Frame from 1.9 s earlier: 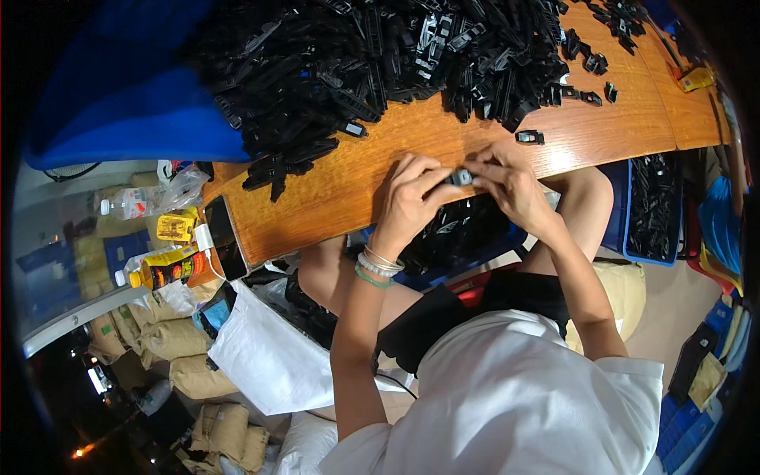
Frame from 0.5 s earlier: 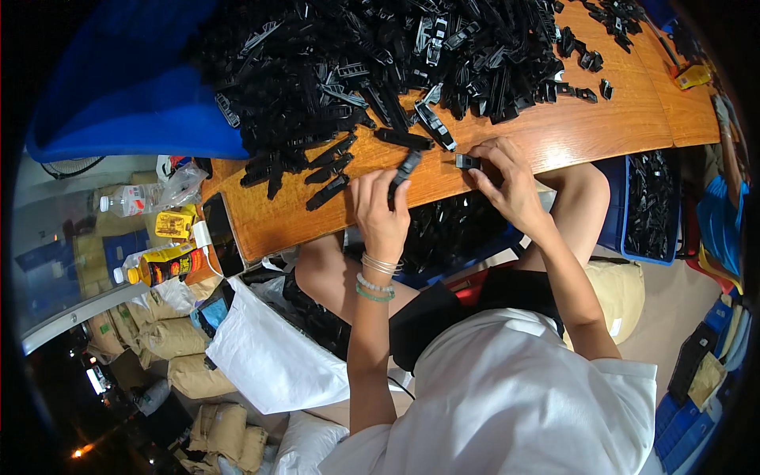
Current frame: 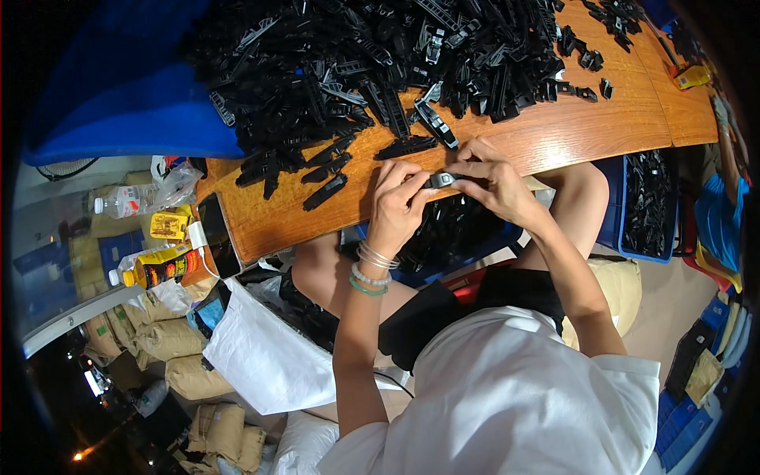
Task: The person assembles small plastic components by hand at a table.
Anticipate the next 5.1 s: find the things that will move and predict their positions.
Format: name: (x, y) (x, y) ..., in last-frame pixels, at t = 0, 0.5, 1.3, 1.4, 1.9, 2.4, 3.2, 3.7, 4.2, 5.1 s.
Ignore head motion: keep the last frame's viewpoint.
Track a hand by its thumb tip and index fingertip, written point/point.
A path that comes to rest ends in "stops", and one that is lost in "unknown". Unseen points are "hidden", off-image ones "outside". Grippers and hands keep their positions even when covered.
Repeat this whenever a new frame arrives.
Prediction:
long black plastic piece: (405, 147) (421, 145) (426, 182) (430, 184) (430, 184) hidden hidden hidden hidden hidden
long black plastic piece: (436, 126) (436, 126) (436, 126) (436, 126) (436, 126) (436, 126) (438, 169) (443, 169) (443, 171) (444, 175)
small black plastic clip: hidden hidden hidden hidden hidden hidden hidden hidden (488, 118) (469, 167)
left hand: (431, 190)/(429, 176) (415, 153)/(412, 134) (416, 190)/(413, 173) (416, 191)/(416, 173) (415, 191)/(421, 172) (435, 190)/(429, 166) (427, 182)/(417, 171) (432, 181)/(423, 170) unknown
right hand: (462, 187)/(453, 169) (512, 124)/(511, 105) (464, 191)/(461, 173) (466, 194)/(465, 176) (466, 198)/(466, 179) (489, 169)/(478, 151) (483, 132)/(480, 118) (486, 130)/(486, 120) (493, 138)/(492, 128) (481, 176)/(481, 157)

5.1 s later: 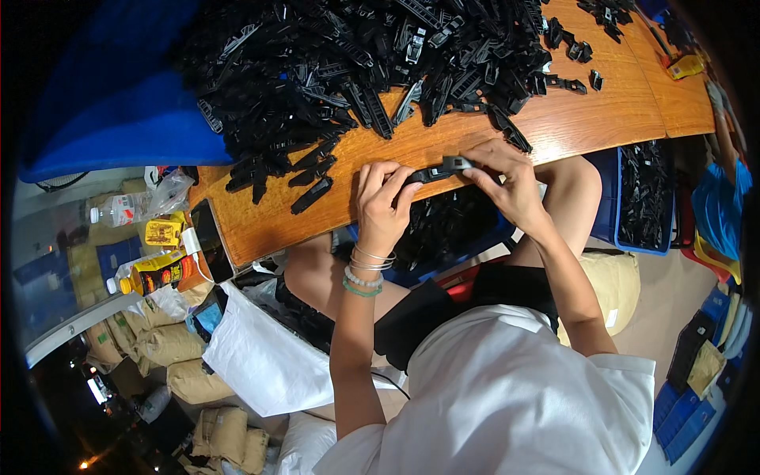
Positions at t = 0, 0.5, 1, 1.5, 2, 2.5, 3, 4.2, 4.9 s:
long black plastic piece: (430, 173) (425, 197) hidden hidden hidden hidden hidden hidden hidden
small black plastic clip: (456, 164) (438, 195) hidden hidden hidden hidden hidden hidden hidden
long black plastic piece: (509, 129) (509, 129) (520, 145) (472, 152) (466, 161) hidden hidden hidden hidden
small black plastic clip: hidden hidden hidden (519, 111) (518, 112) (502, 108) (492, 124) hidden (482, 167)
left hand: (417, 185)/(411, 172) (430, 196)/(420, 173) (498, 159)/(510, 143) (452, 157)/(450, 142) (460, 168)/(458, 153) (431, 116)/(415, 114) (448, 174)/(442, 163) (443, 176)/(439, 164) (441, 176)/(441, 163)
right hand: (469, 173)/(468, 154) (459, 192)/(448, 177) (516, 106)/(522, 95) (527, 132)/(531, 118) (490, 171)/(487, 154) (497, 129)/(495, 105) (508, 131)/(501, 116) (491, 142)/(485, 126) (493, 179)/(485, 157)

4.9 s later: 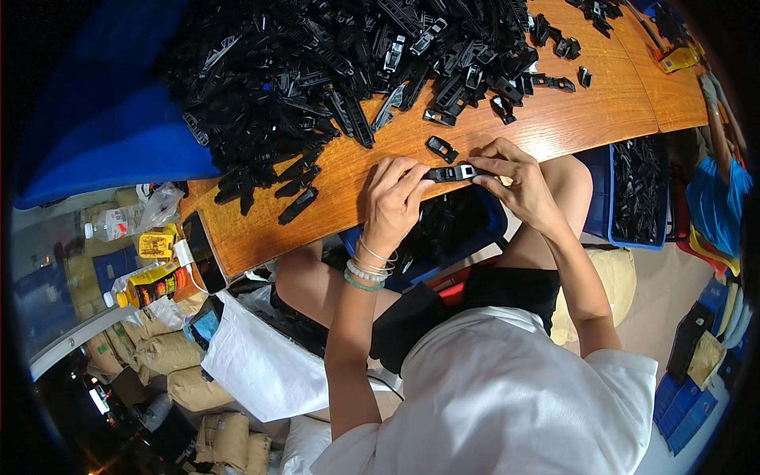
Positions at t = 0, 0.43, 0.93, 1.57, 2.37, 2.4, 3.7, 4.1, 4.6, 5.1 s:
small black plastic clip: (442, 148) (442, 148) (443, 147) (469, 152) hidden hidden hidden hidden hidden hidden
long black plastic piece: hidden hidden hidden hidden (413, 78) (414, 80) (446, 164) (451, 165) hidden hidden
small black plastic clip: (439, 116) (439, 116) (439, 116) (439, 116) (438, 117) (437, 117) (476, 156) (474, 157) hidden hidden
long black plastic piece: hidden hidden hidden hidden hidden hidden (450, 99) (450, 99) (450, 99) (440, 121)
small black plastic clip: hidden hidden hidden hidden hidden hidden (462, 110) (462, 110) (462, 110) (481, 140)
left hand: (427, 181)/(426, 168) (424, 179)/(424, 167) (400, 134)/(390, 115) (421, 155)/(416, 134) (419, 108)/(414, 93) (418, 108)/(413, 94) (442, 175)/(438, 155) (436, 177)/(437, 163) (449, 151)/(437, 121) (438, 136)/(436, 127)
right hand: (479, 183)/(471, 160) (472, 180)/(463, 160) (448, 164)/(449, 139) (474, 165)/(478, 146) (447, 139)/(449, 127) (444, 134)/(447, 123) (485, 165)/(482, 145) (482, 166)/(475, 150) (489, 135)/(477, 118) (475, 156)/(479, 139)

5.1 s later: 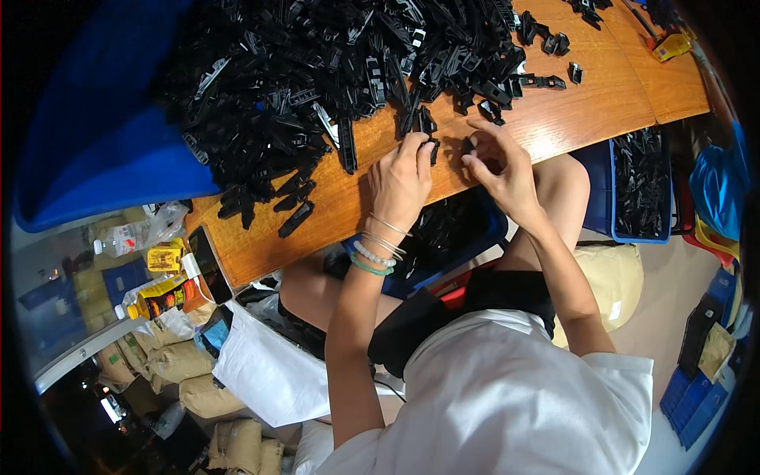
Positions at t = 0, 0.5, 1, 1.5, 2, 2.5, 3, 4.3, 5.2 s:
long black plastic piece: (426, 131) (464, 150) (451, 153) hidden hidden hidden hidden hidden hidden
long black plastic piece: hidden hidden hidden hidden (431, 151) (460, 147) (458, 145) hidden hidden
small black plastic clip: (490, 113) (490, 113) (490, 113) (490, 109) (486, 128) (491, 130) (472, 150) hidden hidden
long black plastic piece: hidden hidden hidden hidden (429, 109) (429, 109) (429, 109) (443, 162) hidden
small black plastic clip: hidden hidden hidden hidden hidden hidden hidden (451, 107) (458, 129)
left hand: (426, 146)/(423, 137) (454, 161)/(457, 141) (442, 161)/(444, 146) (410, 122)/(395, 114) (418, 151)/(427, 133) (451, 154)/(446, 131) (450, 155)/(454, 136) (432, 170)/(430, 155) (411, 147)/(404, 139)
right hand: (464, 163)/(467, 145) (487, 166)/(490, 152) (485, 164)/(480, 143) (492, 113)/(499, 109) (489, 137)/(489, 122) (504, 143)/(507, 125) (484, 160)/(486, 147) (483, 172)/(479, 153) (454, 144)/(456, 126)

